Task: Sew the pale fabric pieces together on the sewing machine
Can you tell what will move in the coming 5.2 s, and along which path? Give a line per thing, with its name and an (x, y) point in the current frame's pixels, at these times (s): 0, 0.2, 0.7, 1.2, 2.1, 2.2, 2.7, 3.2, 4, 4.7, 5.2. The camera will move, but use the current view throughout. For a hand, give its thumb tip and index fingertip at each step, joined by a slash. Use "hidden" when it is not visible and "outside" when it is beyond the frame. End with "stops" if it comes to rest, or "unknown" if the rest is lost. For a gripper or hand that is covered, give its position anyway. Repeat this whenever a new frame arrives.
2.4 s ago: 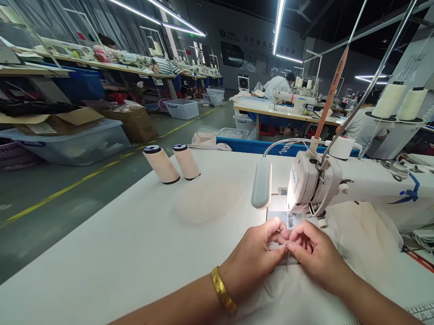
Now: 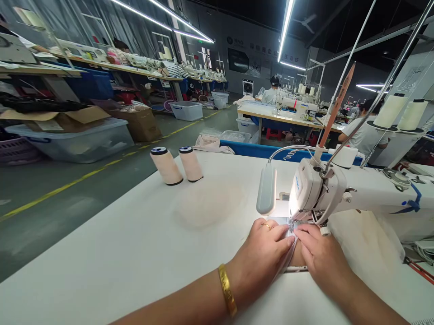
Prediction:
sheer pale fabric piece: (290, 244) (291, 244) (286, 248) (291, 235) (291, 249) (292, 247) (292, 245) (292, 242) (291, 234) (288, 248) (294, 242)
left hand: (285, 246)/(293, 245) (286, 246)/(291, 245) (288, 280)/(276, 270) (279, 238)/(283, 244) (282, 253)/(284, 264) (284, 251)/(284, 263) (285, 249)/(288, 258) (283, 246)/(287, 256) (284, 236)/(283, 247) (292, 271)/(274, 258) (292, 266)/(287, 260)
right hand: (309, 242)/(293, 239) (309, 242)/(293, 238) (303, 250)/(290, 251) (299, 237)/(298, 246) (306, 252)/(299, 262) (306, 252)/(297, 259) (308, 249)/(296, 254) (309, 249)/(295, 251) (306, 240)/(292, 236) (308, 246)/(292, 246) (309, 250)/(296, 257)

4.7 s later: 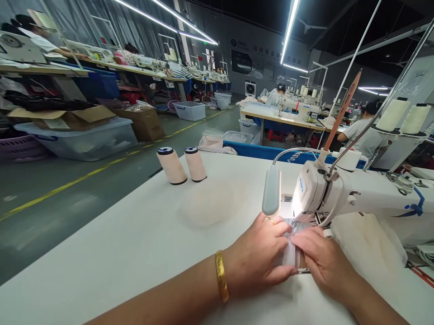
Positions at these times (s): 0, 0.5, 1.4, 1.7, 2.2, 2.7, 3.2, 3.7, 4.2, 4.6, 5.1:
sheer pale fabric piece: (290, 249) (296, 243) (300, 233) (299, 235) (296, 243) (295, 242) (294, 237) (294, 232) (286, 229) (285, 226) (247, 263)
left hand: (294, 272)/(277, 259) (294, 268)/(289, 262) (291, 254)/(292, 243) (288, 236)/(293, 240) (289, 250)/(294, 260) (289, 250)/(293, 259) (288, 248)/(295, 253) (286, 239)/(291, 247) (286, 216)/(286, 215) (291, 205)/(287, 200) (251, 214)/(257, 215)
right hand: (310, 248)/(294, 248) (311, 252)/(298, 259) (305, 241)/(305, 253) (304, 243)/(303, 253) (302, 253)/(298, 258) (302, 252)/(297, 256) (303, 245)/(295, 246) (303, 249)/(293, 251) (304, 244)/(293, 235) (304, 244)/(292, 230) (293, 268)/(275, 259)

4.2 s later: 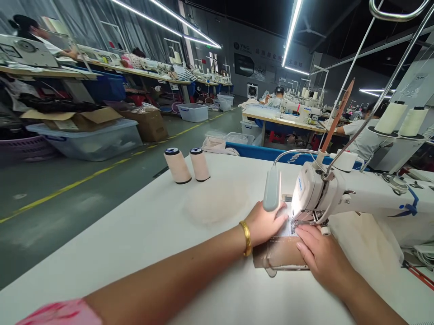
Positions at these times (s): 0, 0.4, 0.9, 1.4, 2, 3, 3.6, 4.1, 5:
sheer pale fabric piece: (285, 227) (285, 226) (248, 258) (200, 289) (210, 209) (214, 204) stops
sheer pale fabric piece: hidden hidden hidden hidden hidden hidden (270, 252) (267, 298) (274, 299)
left hand: (286, 216)/(286, 214) (291, 205)/(288, 200) (253, 212)/(258, 214) (188, 278)/(189, 286) (195, 183)/(194, 192) unknown
right hand: (303, 243)/(293, 234) (303, 242)/(292, 229) (291, 265)/(275, 255) (213, 321)/(229, 282) (232, 180)/(235, 185) unknown

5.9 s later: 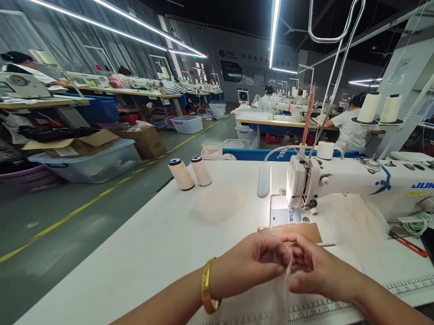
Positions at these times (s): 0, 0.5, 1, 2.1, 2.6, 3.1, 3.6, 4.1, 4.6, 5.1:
sheer pale fabric piece: (283, 280) (287, 275) (292, 263) (294, 259) (293, 259) (294, 260) (293, 261) (293, 260) (294, 262) (293, 256)
left hand: (292, 275)/(290, 274) (284, 262)/(287, 238) (290, 237)/(283, 238) (291, 233)/(285, 230) (292, 232)/(284, 240) (293, 234)/(286, 231) (291, 236)/(284, 237) (293, 234)/(291, 232) (287, 235)/(281, 239) (284, 232)/(286, 242)
right hand: (287, 285)/(278, 245) (288, 270)/(286, 253) (294, 237)/(297, 237) (291, 232)/(293, 236) (292, 230)/(295, 238) (293, 229)/(295, 240) (294, 230)/(295, 240) (294, 230)/(295, 239) (295, 228)/(296, 237) (298, 228)/(292, 232)

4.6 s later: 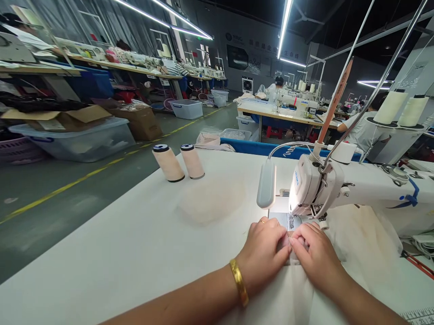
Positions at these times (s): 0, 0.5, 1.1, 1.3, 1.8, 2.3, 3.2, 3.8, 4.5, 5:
sheer pale fabric piece: (294, 280) (292, 272) (294, 268) (295, 268) (291, 264) (294, 231) (296, 224) (295, 225) stops
left hand: (286, 245)/(280, 250) (284, 242)/(285, 254) (287, 250)/(289, 246) (287, 249)/(290, 244) (282, 301)/(290, 266) (282, 242)/(283, 242) (283, 232)/(289, 240) (286, 231)/(286, 241) (286, 230)/(287, 240) (282, 232)/(282, 242)
right hand: (297, 238)/(297, 248) (300, 238)/(292, 242) (305, 234)/(294, 235) (306, 233)/(294, 233) (295, 273)/(295, 249) (307, 233)/(300, 239) (308, 226)/(298, 224) (306, 228)/(297, 226) stops

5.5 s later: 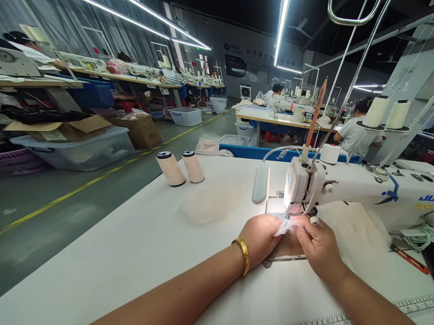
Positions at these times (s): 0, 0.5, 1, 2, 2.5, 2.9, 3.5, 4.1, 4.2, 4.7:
sheer pale fabric piece: (286, 227) (285, 228) (290, 249) (290, 243) (286, 232) (285, 230) stops
left hand: (283, 229)/(278, 242) (279, 233)/(278, 243) (277, 245)/(286, 252) (277, 243)/(288, 247) (286, 232)/(282, 245) (287, 226)/(280, 242) (286, 224)/(280, 240) (287, 225)/(280, 239) (293, 240)/(285, 235) (290, 252)/(287, 235)
right hand: (298, 224)/(288, 224) (297, 225)/(288, 226) (299, 257)/(300, 264) (302, 243)/(296, 249) (292, 232)/(291, 237) (286, 248)/(286, 229) (285, 256)/(284, 230) (289, 252)/(284, 230) (289, 249)/(286, 233) (287, 246)/(286, 237)

